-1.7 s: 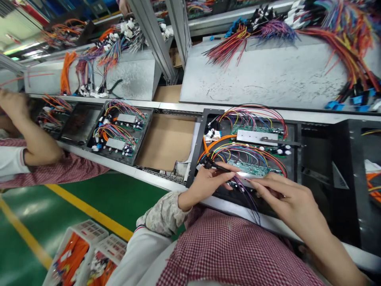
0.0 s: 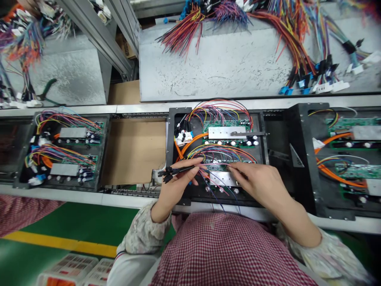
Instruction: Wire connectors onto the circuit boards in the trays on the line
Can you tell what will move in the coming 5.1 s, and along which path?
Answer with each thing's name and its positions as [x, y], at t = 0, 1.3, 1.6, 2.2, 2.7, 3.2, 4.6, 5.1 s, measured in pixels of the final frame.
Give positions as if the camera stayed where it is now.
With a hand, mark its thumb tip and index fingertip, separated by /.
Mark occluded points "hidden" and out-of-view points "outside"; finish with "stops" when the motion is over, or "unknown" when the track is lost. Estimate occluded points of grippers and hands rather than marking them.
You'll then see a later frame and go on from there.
right hand: [231, 170]/[229, 170] [233, 185]/[234, 185] [263, 172]/[259, 168] [252, 170]/[249, 167] [233, 180]/[231, 177] [221, 166]/[218, 165] [225, 169]/[219, 166] [227, 179]/[225, 178]

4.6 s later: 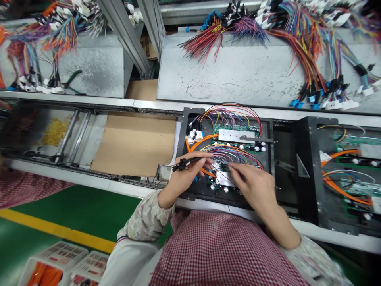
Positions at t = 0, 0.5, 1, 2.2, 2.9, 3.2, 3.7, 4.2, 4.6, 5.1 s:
black tray with fully wired circuit boards: [226, 156] [226, 156] [226, 156] [226, 156] [226, 156] [230, 156] [184, 155] [133, 141] [114, 144] [114, 144]
black tray with circuit boards and orange cables: [348, 175] [348, 175] [348, 175] [348, 175] [348, 175] [348, 175] [348, 175] [360, 172] [347, 169] [282, 161]
wire harness with black connectors: [192, 160] [192, 161] [193, 161] [202, 157] [202, 157] [203, 158] hidden hidden hidden hidden
thick orange cable: [338, 189] [338, 189] [338, 189] [338, 189] [338, 189] [338, 189] [338, 189] [349, 182] [327, 176] [259, 167]
left hand: [208, 159]/[212, 156] [207, 158]/[213, 154] [207, 158]/[212, 156] [196, 167]/[210, 155] [205, 168]/[213, 155] [202, 171]/[212, 156] [226, 184]/[245, 168] [169, 168]/[171, 150] [212, 172]/[215, 151] [261, 192]/[299, 180]
right hand: [232, 169]/[226, 166] [234, 177]/[231, 177] [229, 167]/[225, 166] [240, 171]/[236, 170] [280, 175]/[275, 170] [275, 178]/[270, 178] [233, 178]/[223, 170] outside/[372, 207] [353, 212]/[337, 221] [277, 210]/[266, 200]

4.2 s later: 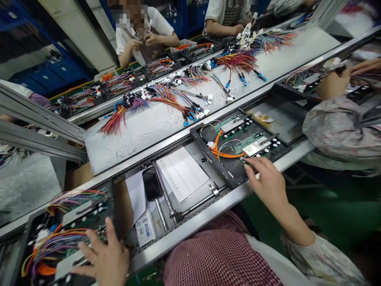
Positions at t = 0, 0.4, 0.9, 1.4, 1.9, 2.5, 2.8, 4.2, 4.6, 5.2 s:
black tray with fully wired circuit boards: [68, 237] [52, 252] stops
black tray with circuit boards and orange cables: [238, 143] [234, 145] [196, 166] [186, 174] [182, 184] [181, 179] stops
red-handled pliers: hidden hidden hidden [236, 168] [236, 168] [236, 168] [236, 168] [236, 168] [233, 161] [223, 191]
thick orange cable: [227, 156] [223, 158] [182, 182] [171, 187] [164, 196] [165, 199] [171, 200] [164, 197] [161, 197] [158, 199]
left hand: [124, 234]/[107, 219] [157, 210]/[145, 193] [187, 200]/[185, 180] [184, 204]/[188, 185] [175, 210]/[172, 191] [162, 201]/[166, 190] [168, 202]/[171, 197] [179, 199]/[179, 201] [178, 198]/[176, 203] [166, 201]/[171, 205]
right hand: [243, 168]/[240, 164] [238, 172]/[244, 181] [201, 205]/[197, 203] [218, 179]/[210, 178] [227, 174]/[221, 171] [180, 184]/[181, 184] [178, 186]/[181, 188] [205, 152]/[213, 151] [230, 163]/[236, 165] [213, 198]/[219, 201]

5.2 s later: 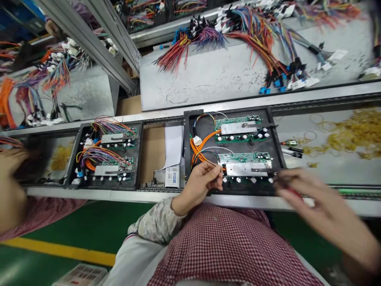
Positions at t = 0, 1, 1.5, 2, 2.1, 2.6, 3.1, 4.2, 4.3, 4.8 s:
black tray with circuit boards and orange cables: [235, 151] [235, 151] [235, 151] [235, 151] [235, 151] [235, 151] [235, 151] [227, 154] [223, 155] [225, 157]
red-handled pliers: [289, 189] [247, 190] [279, 176] [306, 163] stops
thick orange cable: [204, 159] [204, 160] [204, 160] [205, 160] [205, 157] [213, 166] [212, 166] [204, 164] [199, 164] [197, 162]
left hand: [223, 167]/[219, 172] [223, 170]/[220, 174] [225, 170]/[221, 174] [222, 172]/[224, 170] [213, 166]/[219, 156] [205, 160]/[210, 153] [204, 160]/[209, 154] [198, 170]/[207, 159] [195, 170]/[203, 159] [183, 165]/[189, 155]
right hand: [280, 191]/[279, 197] [246, 197]/[247, 203] unknown

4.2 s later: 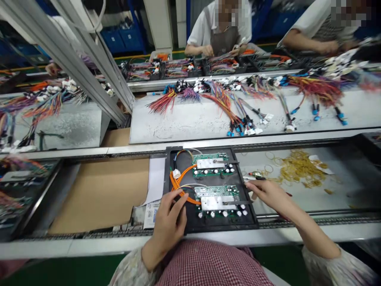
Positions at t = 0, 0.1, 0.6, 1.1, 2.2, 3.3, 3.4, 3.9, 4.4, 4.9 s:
multicolored wire harness with white connector: hidden hidden [254, 111] [230, 137] [190, 161] [183, 157] [183, 157] [183, 157] [180, 153] [182, 157]
left hand: [180, 207]/[188, 195] [177, 207]/[185, 195] [166, 202]/[173, 191] [174, 163]/[186, 164] [194, 159]/[195, 162] [185, 153]/[188, 153] [185, 153]/[187, 153] [186, 153]/[187, 153] [184, 151]/[186, 151] [183, 150]/[186, 150]
right hand: [245, 183]/[246, 191] [244, 174]/[244, 178] [236, 110]/[240, 106] [248, 135]/[233, 136] unknown

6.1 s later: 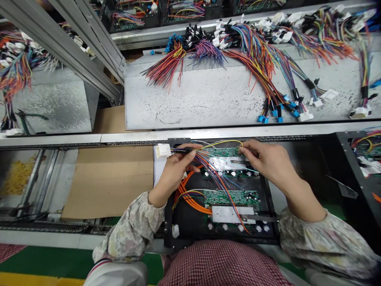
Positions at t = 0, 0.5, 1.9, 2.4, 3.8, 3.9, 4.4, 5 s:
left hand: [197, 152]/[200, 148] [196, 150]/[198, 146] [194, 149]/[197, 144] [193, 148]/[195, 142] [196, 150]/[198, 146] [196, 150]/[200, 146] [197, 154]/[201, 157] [209, 155]/[201, 150]
right hand: [242, 149]/[241, 149] [239, 153]/[242, 147] [225, 151]/[222, 151] [236, 166]/[241, 168] [239, 148]/[239, 149] [239, 148]/[240, 150] [230, 149]/[233, 155] [301, 160]/[301, 157]

